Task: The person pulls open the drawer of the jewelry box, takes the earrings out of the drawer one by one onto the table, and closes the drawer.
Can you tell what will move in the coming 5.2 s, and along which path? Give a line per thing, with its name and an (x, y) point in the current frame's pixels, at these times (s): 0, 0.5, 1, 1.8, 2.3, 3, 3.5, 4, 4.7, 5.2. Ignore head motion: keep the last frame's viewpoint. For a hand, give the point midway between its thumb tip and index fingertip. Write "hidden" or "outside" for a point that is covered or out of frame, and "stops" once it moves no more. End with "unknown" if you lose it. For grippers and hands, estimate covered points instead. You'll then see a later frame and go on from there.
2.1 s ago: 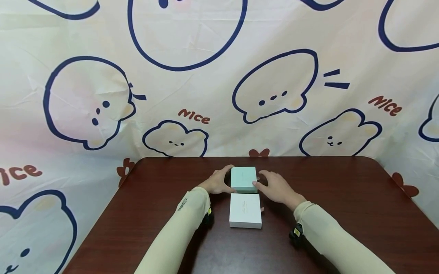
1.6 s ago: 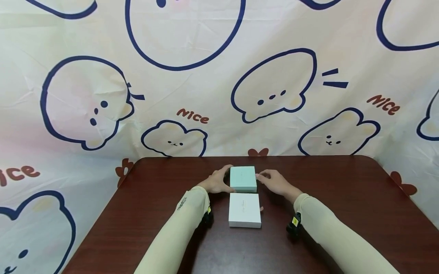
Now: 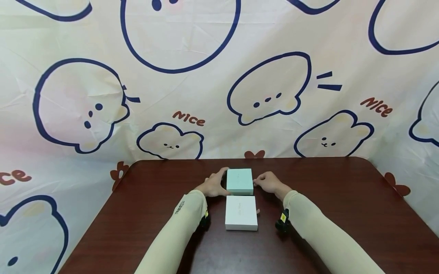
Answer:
right hand: (249, 183) (250, 184) (250, 184) (251, 184) (252, 184) (254, 183) (255, 184) (257, 184) (260, 184) (262, 184)

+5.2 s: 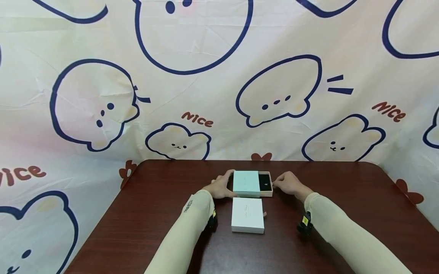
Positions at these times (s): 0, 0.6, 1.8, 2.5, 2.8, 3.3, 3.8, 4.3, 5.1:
right hand: (269, 186) (271, 186) (277, 186) (281, 186) (282, 186) (283, 186) (284, 186) (284, 186) (286, 177)

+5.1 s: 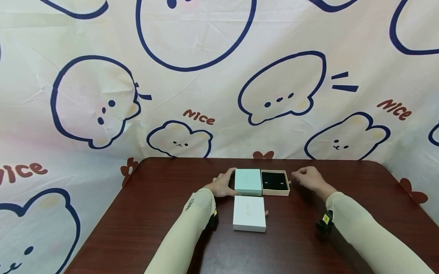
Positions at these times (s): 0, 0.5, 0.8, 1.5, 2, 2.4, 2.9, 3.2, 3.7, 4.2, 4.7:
right hand: (289, 176) (285, 168) (281, 168) (269, 170) (267, 176) (264, 180) (264, 182) stops

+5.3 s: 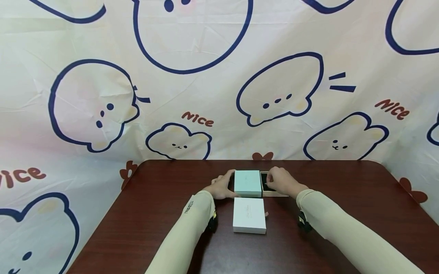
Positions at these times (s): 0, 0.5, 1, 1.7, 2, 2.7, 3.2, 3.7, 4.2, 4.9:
small stud earring: (266, 183) (266, 183) (265, 181) (267, 179) (268, 178) (272, 176) (276, 177) (281, 175) (287, 173) (294, 173)
right hand: (264, 185) (264, 184) (264, 183) (265, 181) (266, 179) (270, 177) (273, 178) (280, 176) (285, 174) (292, 174)

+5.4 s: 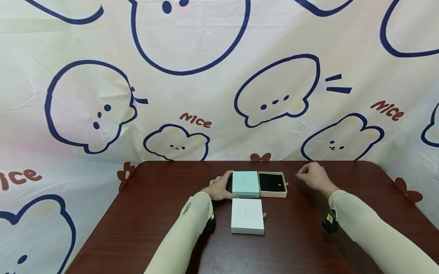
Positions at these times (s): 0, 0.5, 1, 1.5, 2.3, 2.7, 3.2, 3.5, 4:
small stud earring: (296, 174) (298, 176) (301, 178) (301, 180) (301, 182) stops
right hand: (293, 177) (297, 179) (300, 181) (301, 183) (301, 185) (301, 185) (300, 184) stops

